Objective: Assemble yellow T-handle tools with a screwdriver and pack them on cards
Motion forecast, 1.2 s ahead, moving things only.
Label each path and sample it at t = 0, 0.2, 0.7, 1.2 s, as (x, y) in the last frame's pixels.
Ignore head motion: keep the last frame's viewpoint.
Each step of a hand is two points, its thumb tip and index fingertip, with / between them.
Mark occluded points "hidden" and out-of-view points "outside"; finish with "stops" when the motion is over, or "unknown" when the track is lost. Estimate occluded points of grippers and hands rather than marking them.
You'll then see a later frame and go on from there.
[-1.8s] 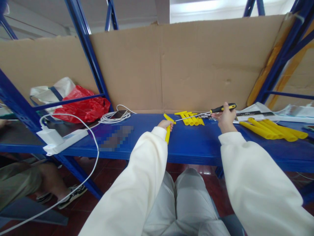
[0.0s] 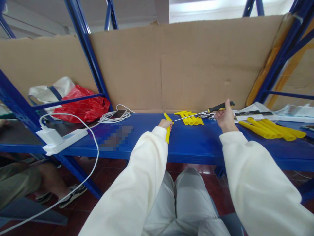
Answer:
right hand: (226, 94)/(223, 106) (228, 94)/(223, 105) (226, 101)/(225, 106) (229, 94)/(226, 108)

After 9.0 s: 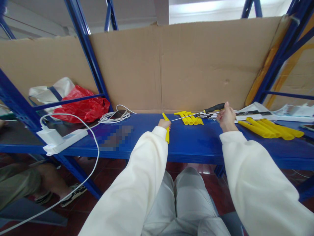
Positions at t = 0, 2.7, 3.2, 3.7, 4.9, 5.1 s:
black and yellow screwdriver: (204, 111) (203, 111) (204, 112) hidden (185, 127) (185, 127)

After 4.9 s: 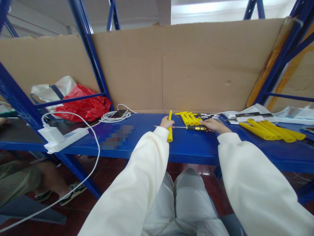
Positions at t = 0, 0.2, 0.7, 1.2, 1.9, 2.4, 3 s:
yellow T-handle tool: (170, 127) (171, 126) (171, 128) (171, 128) (173, 127) (174, 127) (177, 126)
left hand: (173, 123)/(172, 118) (173, 126)/(171, 117) (172, 127)/(173, 120) (173, 127)/(173, 120) (175, 127)/(175, 119) (175, 127)/(176, 119) (180, 125)/(182, 117)

